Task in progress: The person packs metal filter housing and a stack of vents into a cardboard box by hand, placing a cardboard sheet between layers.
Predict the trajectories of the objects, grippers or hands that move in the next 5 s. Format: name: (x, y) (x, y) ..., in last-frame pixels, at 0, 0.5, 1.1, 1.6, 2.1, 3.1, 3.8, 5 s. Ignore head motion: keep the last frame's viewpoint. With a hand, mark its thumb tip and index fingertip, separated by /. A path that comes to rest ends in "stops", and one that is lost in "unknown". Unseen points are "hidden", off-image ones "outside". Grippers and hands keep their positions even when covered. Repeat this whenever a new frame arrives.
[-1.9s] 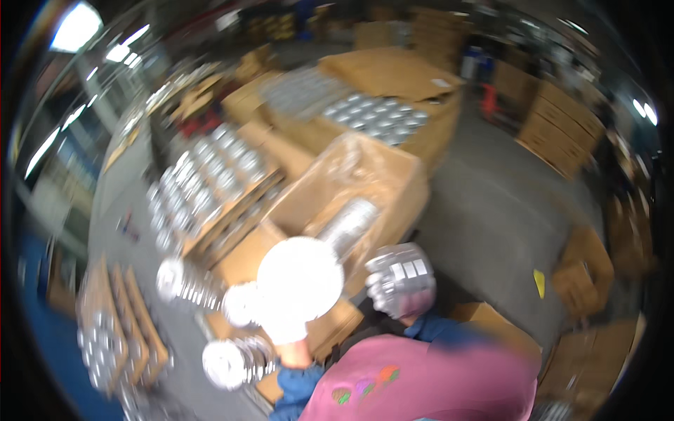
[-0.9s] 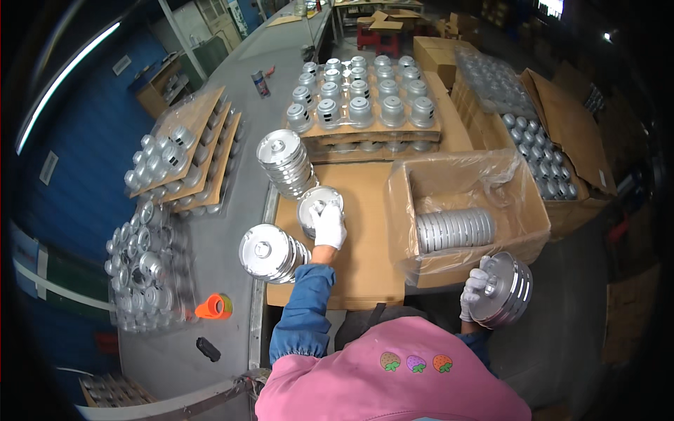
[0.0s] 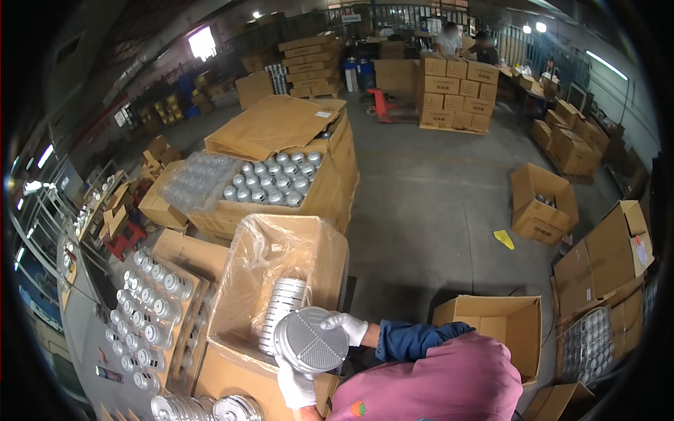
round silver metal vent disc: (316, 339) (281, 341) (253, 362) hidden hidden (244, 380) (223, 409) (229, 417)
small stack of silver vent discs: (300, 341) (315, 341) (334, 326) (329, 329) (325, 331) (328, 327) (326, 325) (268, 366)
left hand: (275, 359)/(287, 345) (301, 356)/(281, 342) (230, 393)/(234, 373) unknown
right hand: (322, 323)/(307, 320) (320, 326)/(304, 324) (328, 316)/(306, 321) (325, 318)/(304, 327) (320, 318)/(304, 329) (319, 314)/(305, 321) (323, 311)/(304, 319) (288, 332)/(278, 324)

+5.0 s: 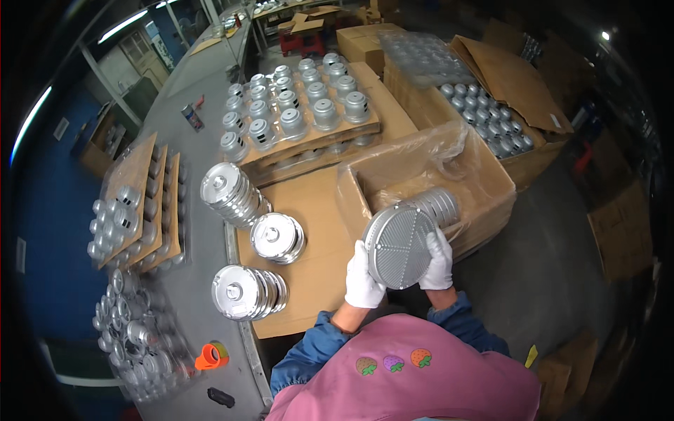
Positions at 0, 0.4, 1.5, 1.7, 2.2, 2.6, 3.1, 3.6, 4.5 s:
round silver metal vent disc: (404, 247) (353, 238) (281, 234) (268, 236) (269, 239) (269, 239) hidden hidden hidden
small stack of silver vent discs: (394, 243) (443, 237) (408, 224) (404, 231) (394, 247) (347, 230) (273, 233) (266, 232) (266, 232)
left hand: (373, 257)/(377, 239) (310, 240)/(341, 222) (318, 234)/(305, 218) (303, 232)/(290, 219) (344, 248)/(363, 236) (343, 256)/(339, 239) (301, 243)/(288, 233) (312, 228)/(297, 213) (423, 225)/(430, 210)
right hand: (428, 235)/(421, 219) (449, 223)/(433, 210) (446, 204)/(428, 200) (444, 208)/(425, 204) (434, 220)/(415, 217) (409, 221)/(402, 211) (435, 217)/(429, 212) (436, 185)/(446, 174) (426, 206)/(433, 193)

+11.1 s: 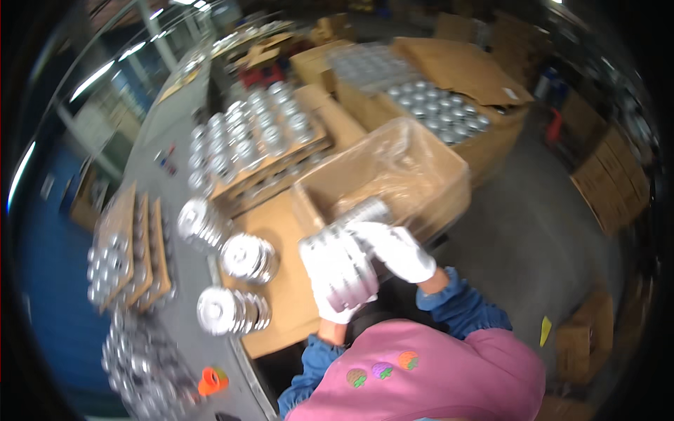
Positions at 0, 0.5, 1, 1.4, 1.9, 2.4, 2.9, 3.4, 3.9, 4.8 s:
stack of silver vent discs: (340, 268) (342, 260) (349, 254) (352, 247) (370, 243) (371, 248) (373, 252) (357, 261) (324, 275) (323, 268)
left hand: (357, 279)/(348, 258) (364, 278)/(364, 259) (316, 264)/(347, 253) (323, 251)/(336, 246) (290, 264)/(331, 245) (334, 272)/(336, 254) (377, 291)/(336, 253) (363, 297)/(324, 247) (330, 300)/(335, 265) (317, 293)/(327, 268)
right hand: (377, 241)/(357, 231) (377, 226)/(352, 222) (384, 219)/(364, 209) (389, 225)/(375, 211) (401, 233)/(374, 233) (408, 234)/(378, 233) (411, 249)/(387, 220) (385, 283)/(366, 235) (378, 237)/(329, 224) (345, 279)/(332, 226)

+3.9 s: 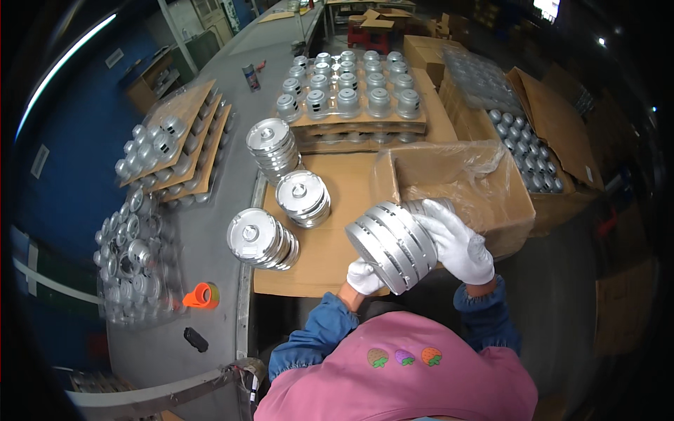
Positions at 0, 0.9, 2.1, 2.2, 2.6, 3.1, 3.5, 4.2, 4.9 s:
stack of silver vent discs: (392, 247) (391, 240) (450, 265) (448, 266) (453, 263) (443, 264) (419, 258) (431, 277) (427, 271)
round silver metal vent disc: hidden hidden (377, 233) (377, 232) (325, 187) (302, 188) stops
round silver metal vent disc: hidden hidden hidden hidden hidden hidden hidden (431, 255) (380, 225)
left hand: (376, 273)/(395, 242) (368, 260)/(387, 241) (329, 233)/(343, 220) (328, 233)/(341, 219) (339, 212)/(339, 196) (310, 198)/(304, 198) (371, 218)/(388, 229) (439, 266)/(438, 231) (330, 212)/(349, 201)
right hand: (480, 237)/(427, 203) (417, 261)/(424, 206) (423, 255)/(434, 238) (443, 255)/(451, 235) (436, 268)/(440, 257) (435, 269)/(424, 260) (444, 260)/(436, 252) (434, 263)/(417, 250) (443, 263)/(427, 249)

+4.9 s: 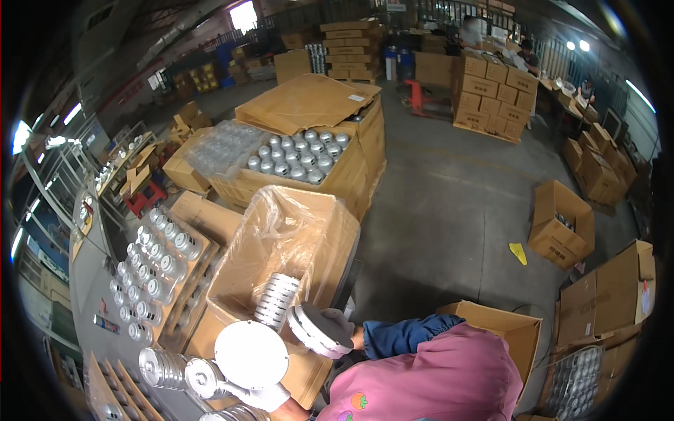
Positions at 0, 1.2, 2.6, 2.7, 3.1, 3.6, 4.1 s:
stack of silver vent discs: (321, 329) (334, 315) (306, 310) (306, 310) (290, 327) (284, 344) (304, 308)
round silver metal vent disc: (252, 355) (249, 361) (284, 383) (286, 384) (271, 397) stops
round silver metal vent disc: hidden hidden hidden hidden hidden (267, 351) (249, 362)
left hand: (223, 381)/(225, 361) (233, 384)/(235, 360) (268, 391)/(269, 385) (270, 392)/(271, 386) (266, 365)/(266, 359) (254, 366)/(263, 344) (236, 391)/(237, 363)
right hand: (322, 312)/(302, 319) (322, 299)/(301, 310) (318, 291)/(308, 290) (319, 291)/(309, 290) (300, 311)/(285, 297) (291, 330)/(277, 312) (309, 279)/(293, 286)

